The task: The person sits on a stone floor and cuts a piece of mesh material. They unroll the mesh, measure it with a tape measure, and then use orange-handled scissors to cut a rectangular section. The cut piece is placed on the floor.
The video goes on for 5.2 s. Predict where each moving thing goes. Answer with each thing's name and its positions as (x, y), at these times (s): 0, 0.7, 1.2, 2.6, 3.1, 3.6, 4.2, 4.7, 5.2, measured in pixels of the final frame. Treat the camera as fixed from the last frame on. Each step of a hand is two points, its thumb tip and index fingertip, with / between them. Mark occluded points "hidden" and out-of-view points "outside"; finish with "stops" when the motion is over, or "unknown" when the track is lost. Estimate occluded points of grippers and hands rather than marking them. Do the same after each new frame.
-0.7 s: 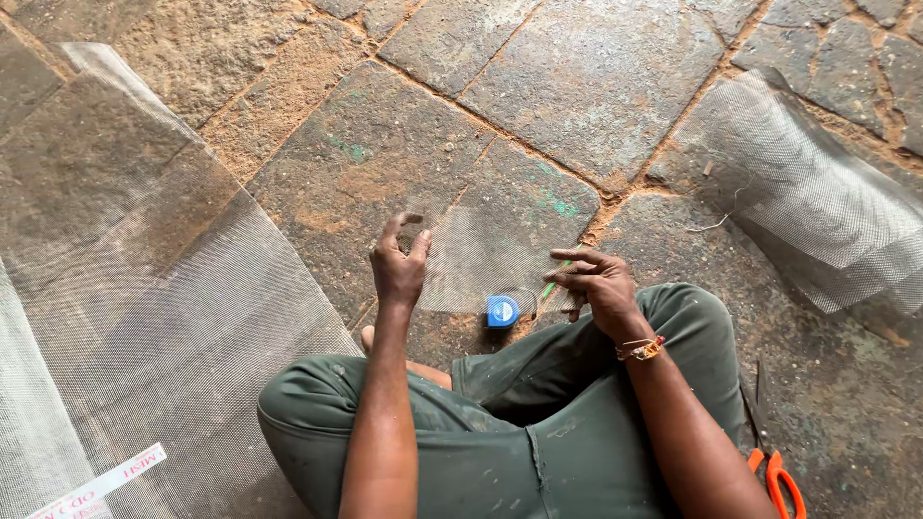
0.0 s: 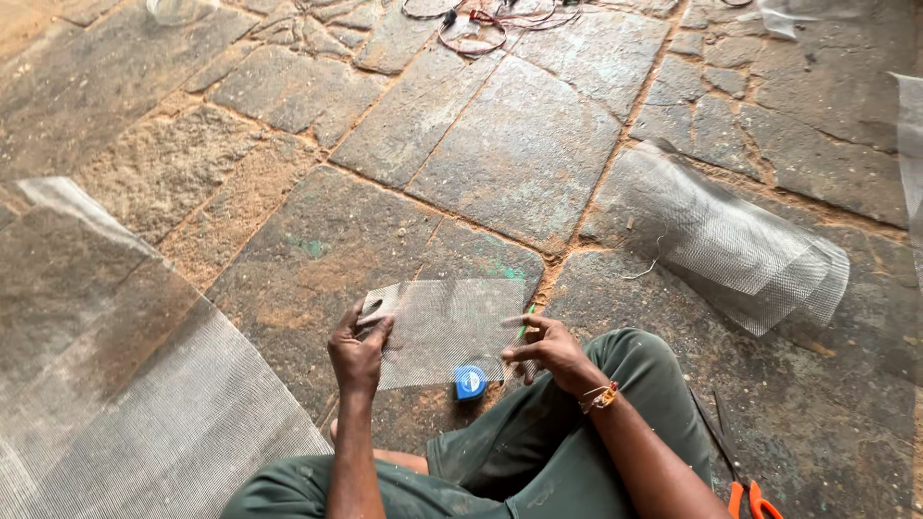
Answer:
small rectangular mesh piece: (444, 332) (450, 314) (465, 304) (428, 299) stops
left hand: (390, 319)/(377, 298) (386, 326)/(362, 292) (409, 316)/(392, 318) (465, 347)/(403, 295) (464, 357)/(404, 302) (458, 360)/(403, 303) (467, 361)/(409, 298) (460, 331)/(404, 280) (503, 386)/(472, 351)
right hand: (511, 348)/(508, 323) (522, 337)/(512, 320) (498, 333)/(497, 318) (468, 335)/(474, 296) (414, 307)/(414, 266) (415, 312)/(421, 276) (412, 307)/(419, 261) (428, 304)/(434, 242) (704, 448)/(733, 426)

